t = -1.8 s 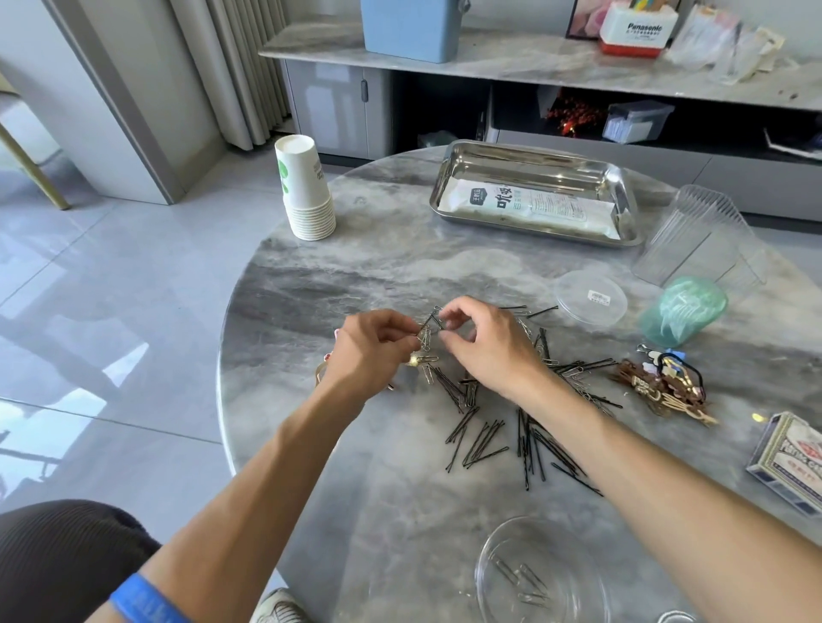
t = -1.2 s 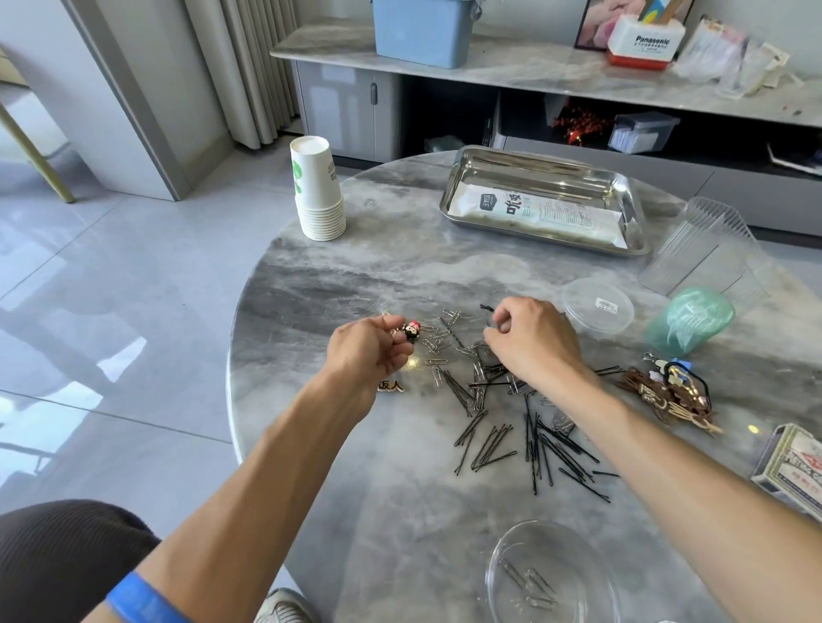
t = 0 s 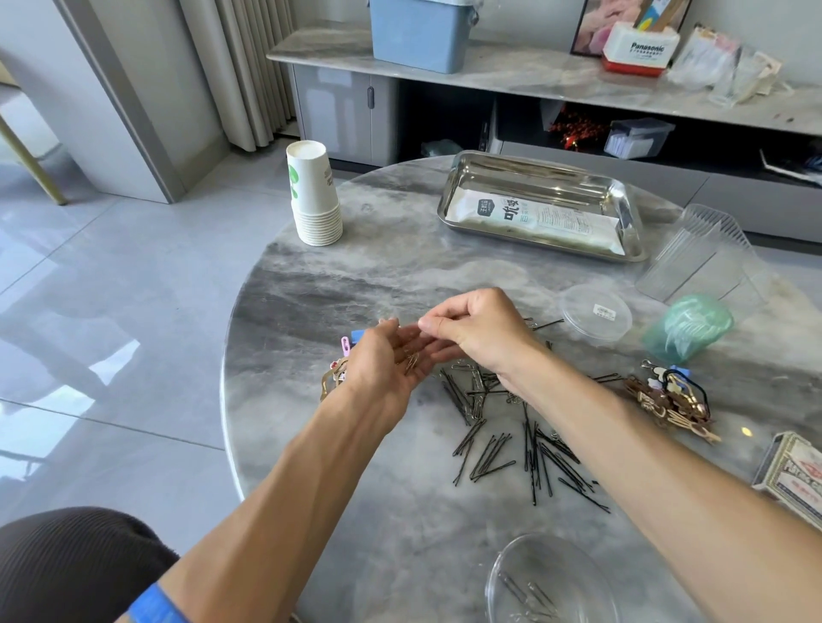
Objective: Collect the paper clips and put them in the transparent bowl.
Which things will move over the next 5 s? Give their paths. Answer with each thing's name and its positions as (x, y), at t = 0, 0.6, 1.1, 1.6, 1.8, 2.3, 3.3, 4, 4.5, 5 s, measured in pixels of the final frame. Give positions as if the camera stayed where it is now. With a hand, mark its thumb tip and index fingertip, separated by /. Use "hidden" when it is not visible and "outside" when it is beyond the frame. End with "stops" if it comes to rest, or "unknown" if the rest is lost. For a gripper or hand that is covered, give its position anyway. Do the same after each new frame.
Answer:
bunch of silver paper clips: (410, 364) (375, 352) (368, 357) (382, 358) (382, 365) (406, 364) (412, 362) (415, 374) (450, 394) (424, 380)
left hand: (398, 325)/(424, 331) (369, 325)/(389, 328) (358, 323)/(385, 328) (375, 324)/(400, 327) (374, 328)/(396, 331) (403, 330)/(423, 335) (406, 325)/(430, 330) (417, 337)/(435, 348) (446, 351)/(469, 364) (421, 343)/(434, 357)
right hand: (420, 326)/(421, 330) (440, 329)/(436, 328) (410, 355)/(415, 355) (424, 354)/(426, 356) (434, 366)/(436, 368) (459, 319)/(455, 310) (447, 328)/(446, 317) (472, 399)/(487, 404) (482, 357)/(479, 364) (479, 350)/(477, 359)

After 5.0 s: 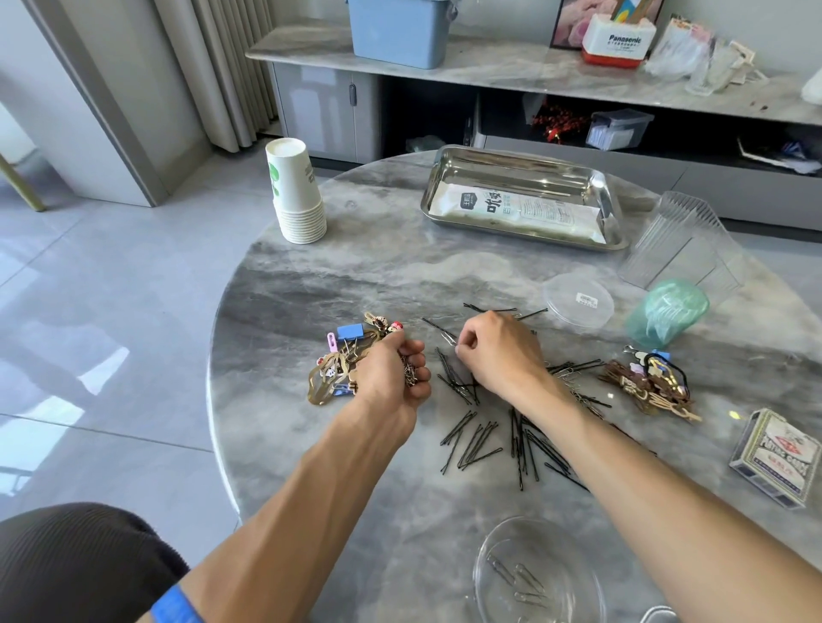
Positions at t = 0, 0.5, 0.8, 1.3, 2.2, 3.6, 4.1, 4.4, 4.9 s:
bunch of silver paper clips: (410, 372) (423, 374) (417, 372) (419, 368) (417, 370) (417, 364) (427, 364) (460, 440) outside
left hand: (406, 337)/(419, 350) (416, 338)/(443, 347) (415, 336)/(436, 346) (416, 333)/(440, 341) (413, 334)/(434, 341) (409, 329)/(439, 334) (415, 327)/(447, 336) (496, 395)/(486, 441) (547, 460)/(609, 540)
right hand: (464, 342)/(463, 351) (466, 321)/(463, 326) (477, 336)/(477, 345) (466, 365)/(467, 366) (481, 328)/(482, 339) (458, 333)/(461, 322) (449, 339)/(455, 331) (535, 378)/(537, 381) (575, 376)/(582, 381)

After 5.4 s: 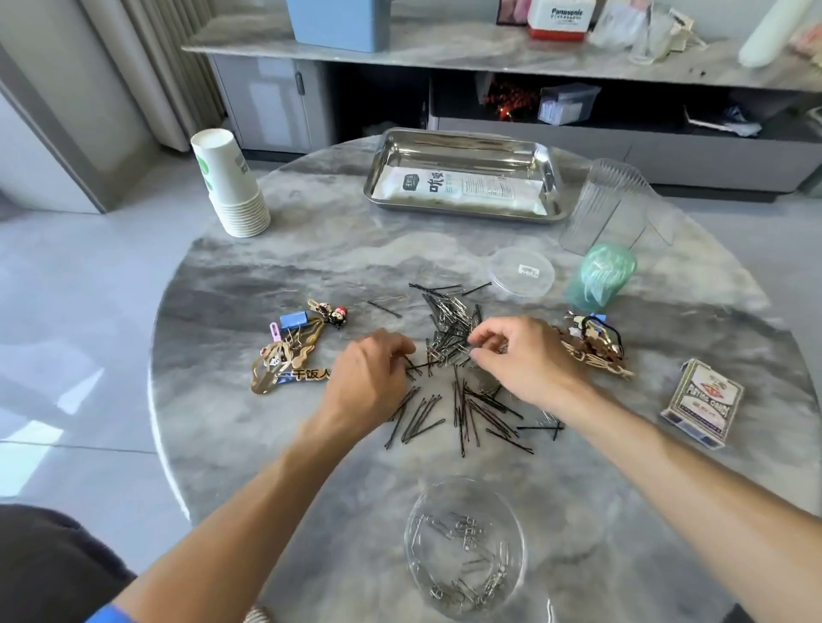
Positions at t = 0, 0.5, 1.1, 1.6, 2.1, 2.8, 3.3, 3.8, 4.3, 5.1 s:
bunch of silver paper clips: hidden hidden hidden (399, 341) (408, 400) hidden hidden (490, 403) (486, 402) (481, 401)
left hand: (392, 361)/(410, 352) (402, 350)/(412, 356) (382, 338)/(386, 342) (390, 356)/(401, 333) (412, 361)/(429, 363) (428, 336)/(425, 353) (503, 427)/(495, 419) (502, 397)/(503, 395) (476, 405)/(491, 387) (487, 391)/(512, 365)
right hand: (469, 349)/(465, 343) (434, 337)/(435, 338) (480, 358)/(469, 350) (424, 358)/(427, 361) (415, 340)/(403, 358) (549, 404)/(554, 406) (552, 410)/(553, 411) (554, 413)/(556, 397) (547, 383)/(559, 366) (560, 430)/(554, 429)

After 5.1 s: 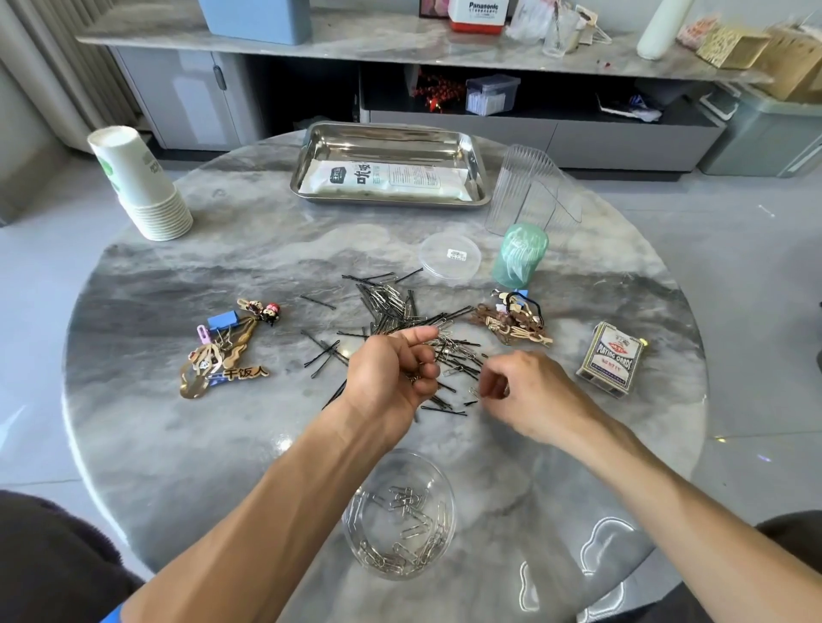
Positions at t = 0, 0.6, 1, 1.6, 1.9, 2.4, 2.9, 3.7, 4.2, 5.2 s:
bunch of silver paper clips: (410, 378) (407, 374) (403, 370) (402, 376) (409, 369) (408, 540) (408, 540) hidden hidden hidden
silver paper clip: hidden hidden hidden hidden hidden hidden hidden hidden (460, 336) (401, 457)
small cluster of silver paper clips: hidden hidden hidden hidden hidden hidden hidden hidden (440, 296) (398, 341)
left hand: (414, 368)/(436, 341) (415, 358)/(433, 343) (412, 352)/(429, 339) (410, 351)/(428, 343) (412, 326)/(431, 340) (459, 382)/(466, 455) (411, 347)/(434, 367) (425, 339)/(423, 342) (439, 317)/(429, 316) (387, 343)/(396, 340)
right hand: (488, 397)/(481, 397) (482, 385)/(476, 371) (490, 384)/(478, 369) (477, 386)/(477, 367) (445, 346)/(461, 333) (514, 395)/(500, 387) (479, 430)/(481, 403) (474, 337)/(462, 327) (458, 317)/(450, 313) (401, 340)/(405, 397)

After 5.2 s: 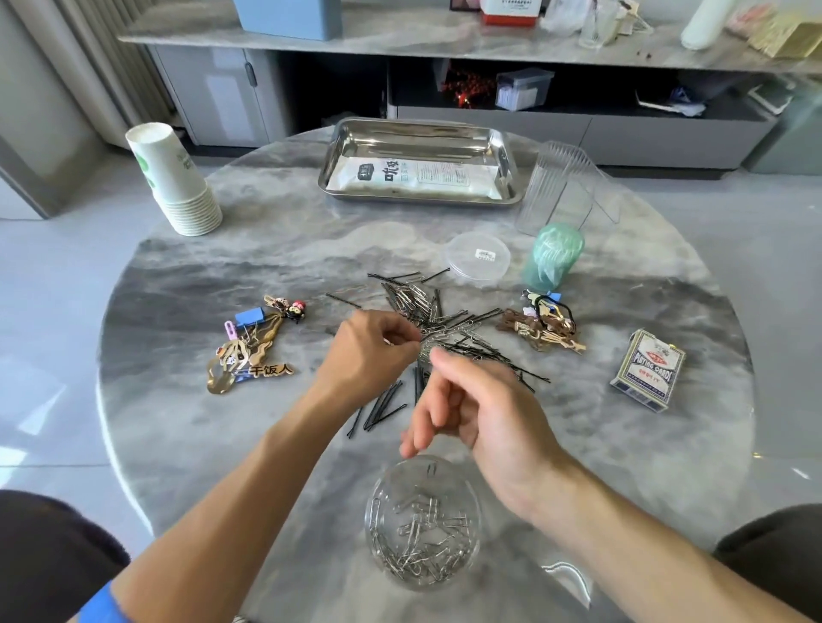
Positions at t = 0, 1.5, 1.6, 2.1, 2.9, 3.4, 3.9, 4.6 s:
bunch of silver paper clips: hidden hidden hidden hidden hidden hidden (370, 284) (393, 292)
small cluster of silver paper clips: (425, 344) (427, 524) (430, 529) (425, 518) hidden hidden hidden hidden
left hand: (414, 346)/(423, 343) (423, 519)/(425, 505) (424, 521)/(429, 508) (423, 430)/(425, 431) (394, 292)/(387, 289) (394, 282)/(414, 270) (353, 261)/(388, 260) (383, 265)/(407, 267)
right hand: (432, 346)/(435, 406) (505, 351)/(490, 340) (494, 362)/(479, 352) (452, 440)/(451, 443) (424, 290)/(420, 292) (414, 267)/(415, 266) (418, 279)/(418, 280) (404, 265)/(404, 260)

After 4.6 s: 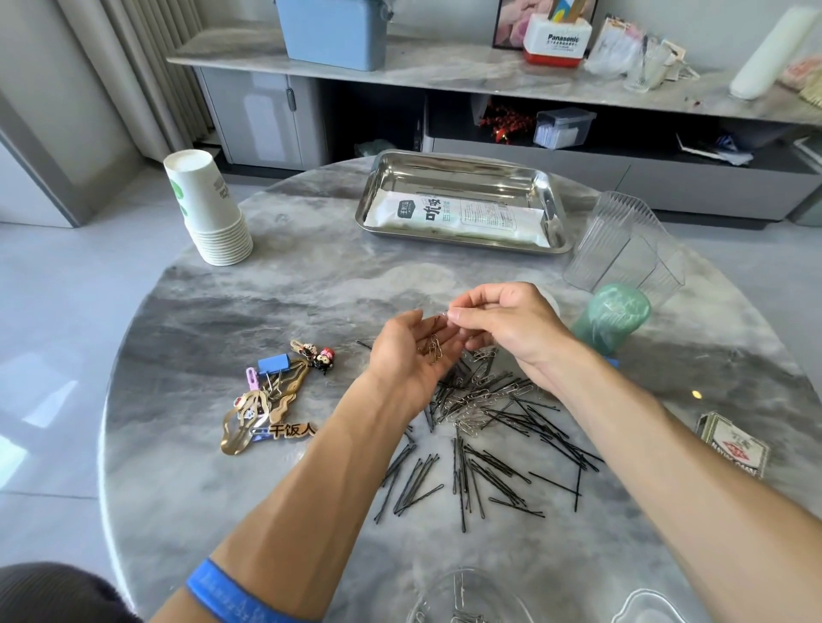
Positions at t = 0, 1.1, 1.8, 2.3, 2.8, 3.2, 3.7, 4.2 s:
bunch of silver paper clips: (433, 348) (446, 351) (413, 342) (426, 358) (426, 353) (420, 353) (412, 352) (389, 341)
left hand: (423, 317)/(450, 321) (448, 315)/(471, 328) (417, 314)/(426, 319) (426, 324)/(453, 326) (424, 321)/(446, 324) (402, 313)/(400, 322) (407, 316)/(428, 319) (387, 314)/(398, 315)
right hand: (449, 320)/(449, 315) (473, 326)/(480, 328) (485, 345)/(478, 345) (474, 321)/(469, 321) (470, 340)/(475, 326) (458, 346)/(453, 338) (448, 327)/(461, 311) (445, 349)/(439, 334)

